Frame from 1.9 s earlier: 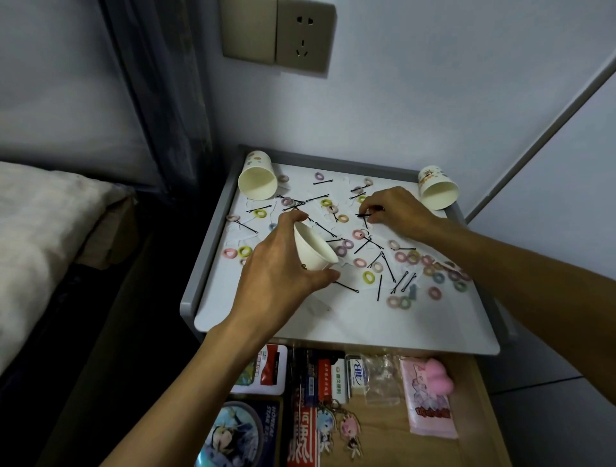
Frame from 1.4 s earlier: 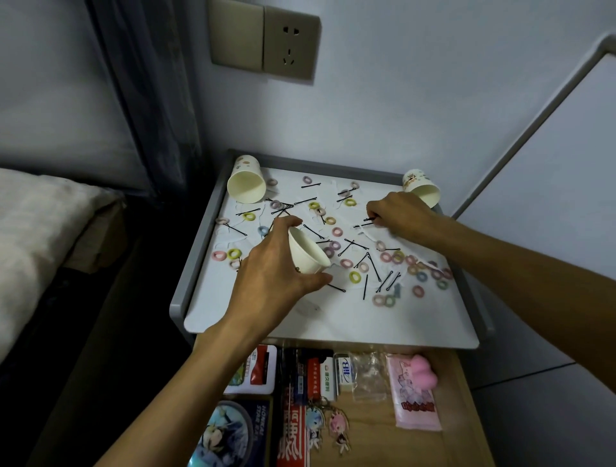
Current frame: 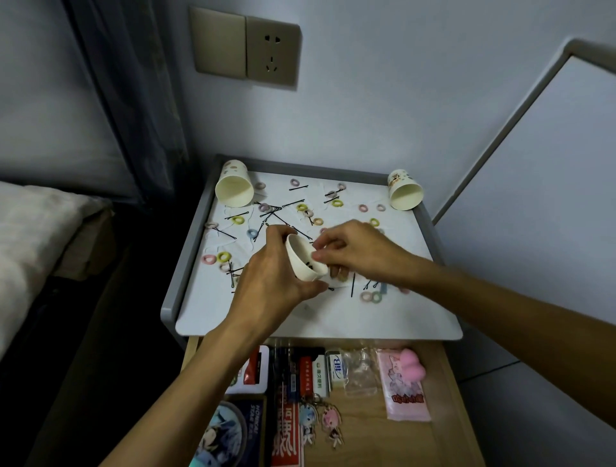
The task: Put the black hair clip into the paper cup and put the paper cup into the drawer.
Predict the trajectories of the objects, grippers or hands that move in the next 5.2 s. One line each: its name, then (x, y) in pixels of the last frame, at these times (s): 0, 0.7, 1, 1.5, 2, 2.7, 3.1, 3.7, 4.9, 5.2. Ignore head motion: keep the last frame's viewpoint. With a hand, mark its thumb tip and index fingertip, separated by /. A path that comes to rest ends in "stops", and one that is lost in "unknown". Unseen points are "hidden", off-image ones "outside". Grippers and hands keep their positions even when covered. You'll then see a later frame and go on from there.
white paper cup: (304, 258) (305, 259) (309, 261) (309, 259) (312, 262) (312, 260) (312, 260) (318, 262) stops
bunch of black hair clips: hidden (373, 247) (371, 248) (379, 231) (370, 280) (359, 276) (356, 276) (378, 279) (379, 286) (373, 270)
left hand: (330, 285)/(296, 235) (328, 286)/(298, 228) (329, 288)/(303, 230) (331, 287)/(304, 229) (335, 288)/(309, 231) (333, 287)/(308, 230) (335, 287)/(308, 231) (339, 289)/(312, 232) stops
right hand: (314, 257)/(313, 254) (378, 249)/(379, 244) (374, 246)/(376, 248) (380, 236)/(375, 233) (372, 276)/(370, 276) (365, 272)/(364, 271) (363, 270)/(363, 270) (384, 274)/(381, 273) (384, 287)/(381, 283) (377, 273)/(378, 271)

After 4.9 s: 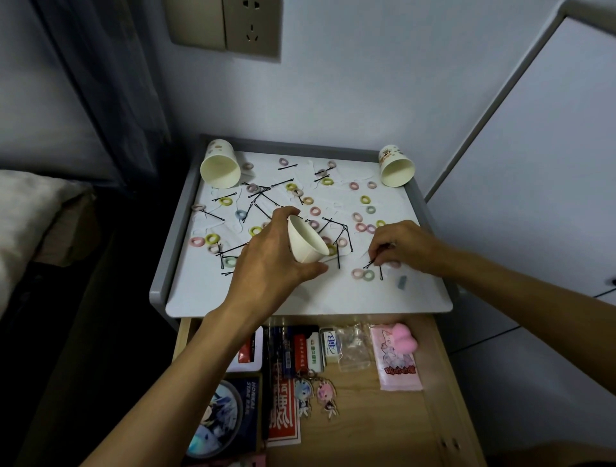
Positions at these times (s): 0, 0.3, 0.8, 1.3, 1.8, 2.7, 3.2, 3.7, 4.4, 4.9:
bunch of black hair clips: (371, 263) (364, 247) (366, 254) (364, 254) (361, 246) (334, 246) (330, 255) (343, 229) (334, 236) (347, 236)
left hand: (328, 265)/(301, 210) (330, 266)/(302, 211) (329, 265)/(301, 209) (329, 265)/(301, 210) (329, 266)/(301, 213) (318, 261)/(288, 207) stops
right hand: (375, 264)/(372, 260) (368, 250)/(369, 248) (370, 255)/(367, 251) (366, 256)/(362, 251) (367, 238)/(367, 241) (334, 246)/(344, 256) (337, 261)/(334, 258) (352, 227)/(347, 227) (344, 229)/(345, 232) (350, 236)/(353, 236)

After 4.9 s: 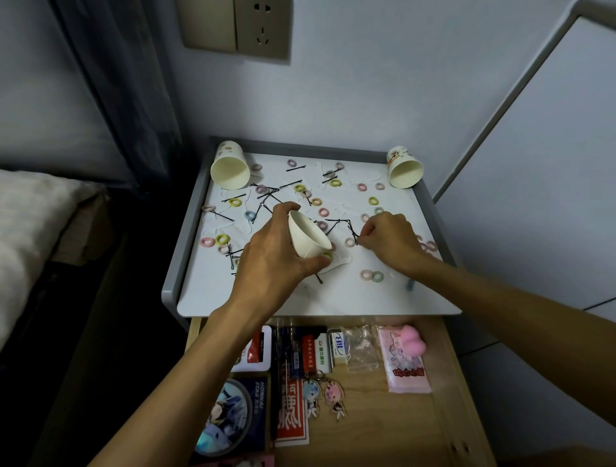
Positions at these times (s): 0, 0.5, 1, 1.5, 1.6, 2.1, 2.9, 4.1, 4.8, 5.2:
white paper cup: (308, 236) (306, 234) (306, 235) (303, 236) (301, 236) (276, 218) stops
bunch of black hair clips: (355, 237) (351, 232) (354, 227) (321, 208) (307, 232) hidden hidden hidden hidden hidden
bunch of black hair clips: hidden hidden hidden hidden hidden (331, 174) (334, 187) (326, 195) (325, 190) (336, 186)
left hand: (331, 259)/(301, 206) (330, 257)/(299, 203) (331, 258)/(299, 205) (329, 259)/(296, 206) (328, 258)/(295, 204) (301, 241)/(268, 187) (303, 239)/(269, 188) stops
right hand: (358, 237)/(361, 237) (347, 231)/(362, 237) (363, 229)/(363, 230) (331, 214)/(324, 210) (315, 231)/(305, 227) (335, 166)/(328, 163) (340, 187)/(340, 187) (334, 194)/(334, 193) (328, 194)/(330, 193) (334, 183)/(335, 182)

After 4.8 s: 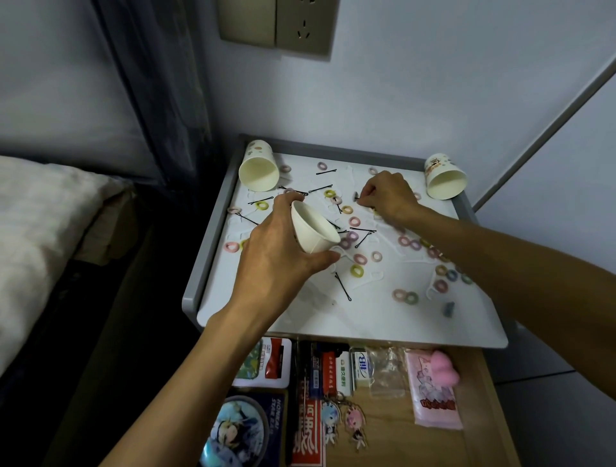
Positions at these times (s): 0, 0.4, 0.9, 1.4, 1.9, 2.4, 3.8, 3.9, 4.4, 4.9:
bunch of black hair clips: (357, 197) (369, 194) (362, 193) (366, 197) (356, 227) (364, 221) (376, 225) (377, 225) (356, 207) (333, 187)
right hand: (360, 201)/(362, 200) (368, 190)/(368, 190) (363, 198)/(375, 189) (369, 203)/(368, 198) (365, 232)/(362, 227) (368, 221)/(369, 221) (395, 218)/(366, 219) (400, 218)/(368, 218) (363, 206)/(357, 207) (339, 190)/(333, 192)

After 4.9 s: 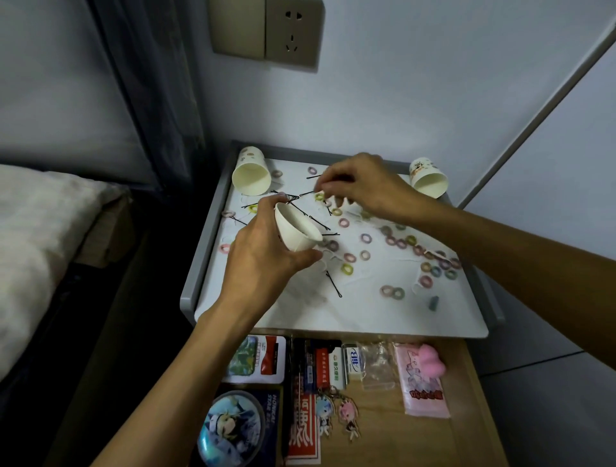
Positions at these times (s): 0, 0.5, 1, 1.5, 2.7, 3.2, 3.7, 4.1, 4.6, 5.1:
white paper cup: (296, 228) (279, 220) (281, 223) (281, 222) (273, 218) (272, 219) (274, 219) (272, 219) (276, 227) (266, 218)
bunch of black hair clips: (319, 191) (321, 203) (334, 209) (337, 212) (313, 219) (319, 229) (317, 234) (320, 198) (280, 216) hidden
left hand: (323, 252)/(287, 199) (309, 240)/(270, 190) (311, 243)/(273, 193) (312, 242)/(272, 192) (304, 239)/(265, 191) (306, 239)/(267, 190) (305, 240)/(266, 190) (305, 241)/(264, 191) (308, 244)/(273, 195) (298, 240)/(258, 187)
right hand: (325, 193)/(319, 195) (320, 207)/(331, 205) (336, 216)/(343, 212) (332, 207)/(339, 204) (325, 216)/(330, 219) (325, 229)/(325, 229) (337, 224)/(330, 227) (339, 200)/(332, 204) (283, 222)/(278, 220) (315, 262)/(325, 262)

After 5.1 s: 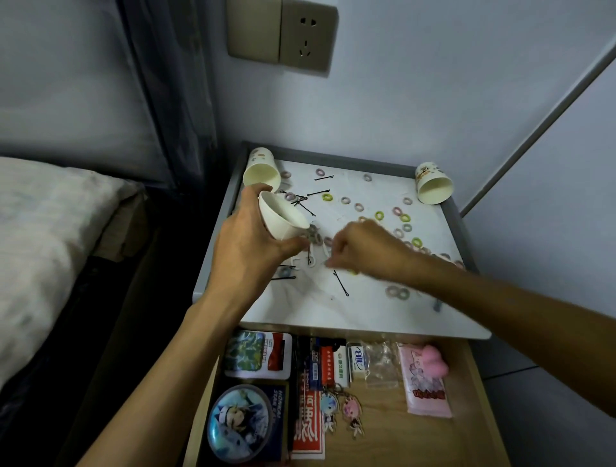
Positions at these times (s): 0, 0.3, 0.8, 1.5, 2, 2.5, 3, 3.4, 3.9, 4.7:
white paper cup: (282, 217) (275, 216) (247, 207) (250, 207) (253, 208) (256, 207) (250, 204) (250, 207) (254, 206) (255, 210)
bunch of black hair clips: (341, 283) (340, 283) (309, 237) (312, 236) (317, 237) (313, 246) (294, 214) (303, 223) (304, 221) (310, 195)
left hand: (312, 239)/(275, 186) (306, 237)/(265, 183) (282, 226)/(239, 180) (282, 226)/(239, 179) (286, 225)/(242, 178) (288, 225)/(244, 178) (282, 220)/(239, 176) (282, 222)/(238, 177) (287, 222)/(243, 178) (287, 228)/(244, 182)
right hand: (326, 261)/(335, 261) (337, 279)/(343, 276) (317, 245)/(316, 243) (310, 247)/(303, 244) (318, 250)/(311, 247) (321, 243)/(324, 244) (299, 221)/(303, 216) (312, 221)/(317, 222) (313, 223)/(316, 220) (318, 192)/(313, 195)

